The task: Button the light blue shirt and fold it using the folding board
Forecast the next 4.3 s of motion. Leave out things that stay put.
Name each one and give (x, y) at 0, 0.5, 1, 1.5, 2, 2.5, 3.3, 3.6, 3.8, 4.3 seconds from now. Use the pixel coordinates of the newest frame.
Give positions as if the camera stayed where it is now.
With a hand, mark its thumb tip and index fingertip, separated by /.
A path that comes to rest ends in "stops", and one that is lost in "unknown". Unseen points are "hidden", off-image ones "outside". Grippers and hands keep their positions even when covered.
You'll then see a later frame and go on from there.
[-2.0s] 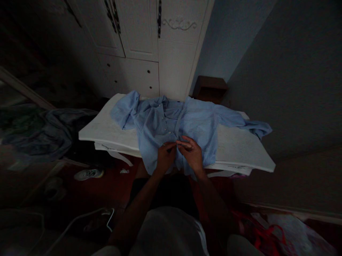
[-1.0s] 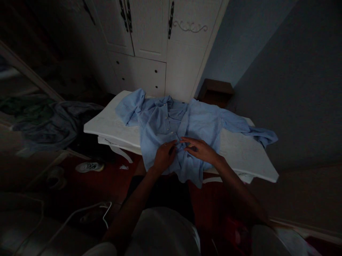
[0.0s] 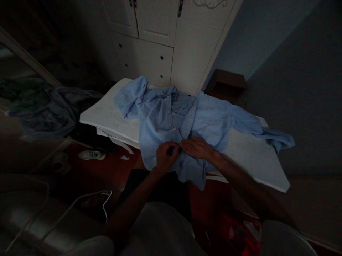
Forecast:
right hand: (183, 148)/(178, 147) (184, 148)/(179, 145) (184, 146)/(181, 139) (183, 145)/(179, 134) (183, 144)/(178, 135) (185, 147)/(179, 144) (186, 142)/(183, 138) (178, 151)/(176, 150) (178, 145)/(178, 148) (179, 148)/(179, 149)

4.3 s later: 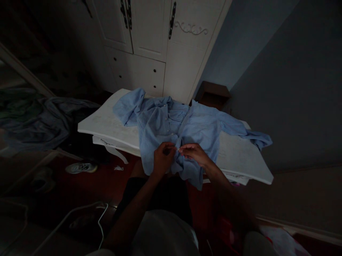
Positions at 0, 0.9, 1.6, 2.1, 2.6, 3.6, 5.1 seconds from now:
light blue button-up shirt: (179, 135) (180, 136) (177, 138) (177, 142) (178, 140) (181, 141) (178, 137)
left hand: (175, 148)/(174, 145) (144, 161)/(143, 164) (128, 162)/(130, 164) (129, 167)/(128, 163) (134, 165)/(131, 165) (167, 155)/(170, 148) (170, 150)/(175, 150)
right hand: (179, 151)/(178, 152) (213, 164)/(215, 159) (220, 173)/(218, 174) (222, 188)/(222, 186) unknown

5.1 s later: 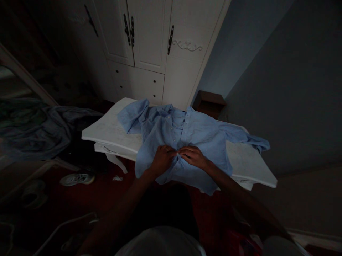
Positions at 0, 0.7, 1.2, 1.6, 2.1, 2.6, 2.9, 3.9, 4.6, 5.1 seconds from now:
light blue button-up shirt: (182, 142) (181, 141) (183, 142) (182, 142) (183, 143) (183, 142) (183, 143) (179, 144) (182, 152) (181, 149)
left hand: (174, 155)/(179, 155) (177, 155)/(180, 153) (177, 155)/(178, 152) (176, 155)/(178, 151) (176, 155)/(178, 151) (177, 153)/(173, 142) (174, 152)/(172, 145) (135, 164)/(137, 165) (135, 172)/(132, 172) (141, 173)/(141, 179)
right hand: (180, 155)/(178, 156) (180, 154)/(178, 153) (181, 152)/(179, 151) (180, 153)/(179, 156) (179, 154)/(179, 155) (180, 156)/(179, 155) (180, 156)/(179, 155) (226, 179)/(232, 181) (232, 198)/(236, 202) (224, 194)/(219, 190)

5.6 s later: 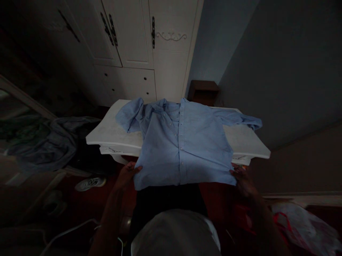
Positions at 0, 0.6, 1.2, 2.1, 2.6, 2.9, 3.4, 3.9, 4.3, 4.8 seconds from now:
light blue button-up shirt: (181, 139) (180, 139) (180, 139) (180, 139) (179, 139) (179, 137) (180, 136) (181, 135) (180, 134) (182, 132)
left hand: (142, 167)/(139, 167) (142, 168)/(144, 170) (136, 171)/(135, 172) (138, 165)/(146, 169) (145, 168)/(149, 169) (142, 167)/(142, 171) (140, 166)/(139, 170) (139, 159)/(141, 163) (138, 152)/(135, 153) (170, 138)/(170, 140)
right hand: (230, 171)/(229, 165) (217, 160)/(217, 153) (195, 152)/(190, 138) (194, 156)/(193, 145) (170, 126)/(173, 122) (176, 124)/(175, 124) (172, 125)/(175, 125) (179, 129)/(180, 130) (186, 134)/(177, 128) (181, 137)/(178, 138)

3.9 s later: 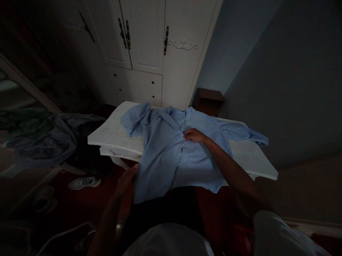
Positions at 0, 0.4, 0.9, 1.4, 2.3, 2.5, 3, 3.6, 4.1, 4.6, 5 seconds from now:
light blue button-up shirt: (185, 145) (184, 144) (186, 142) (184, 142) (186, 141) (186, 141) (184, 141) (184, 139) stops
left hand: (140, 166)/(141, 170) (139, 158)/(136, 158) (174, 148)/(173, 149) (180, 130)/(181, 128) (180, 146)/(182, 148) (180, 146)/(183, 146) (180, 145)/(185, 145) (180, 145)/(184, 144) (180, 148)/(185, 145) (181, 143)/(183, 143) (181, 143)/(183, 143)
right hand: (184, 138)/(184, 139) (190, 144)/(182, 137) (185, 147)/(181, 147) (187, 144)/(181, 143) (187, 147)/(183, 148) (184, 146)/(185, 148) (186, 147)/(181, 148) (186, 147)/(182, 147) stops

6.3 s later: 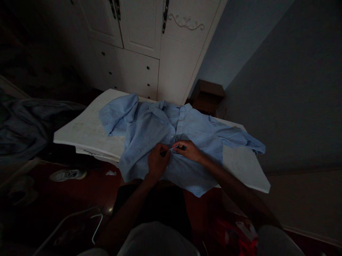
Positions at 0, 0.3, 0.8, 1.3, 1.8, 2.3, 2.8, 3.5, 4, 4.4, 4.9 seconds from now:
left hand: (169, 151)/(167, 150) (171, 151)/(168, 147) (170, 152)/(168, 146) (169, 152)/(166, 148) (171, 153)/(171, 151) (171, 153)/(170, 151) (172, 147)/(172, 149) (171, 150)/(171, 153) (166, 159)/(166, 146) (165, 160)/(164, 146) (170, 160)/(173, 151)
right hand: (173, 150)/(171, 149) (173, 148)/(171, 149) (174, 149)/(172, 150) (173, 149)/(172, 148) (178, 153)/(178, 153) (174, 151)/(173, 153) (175, 152)/(174, 153) (173, 152)/(173, 154) (189, 166)/(193, 150) (192, 167)/(195, 151) (172, 160)/(171, 149)

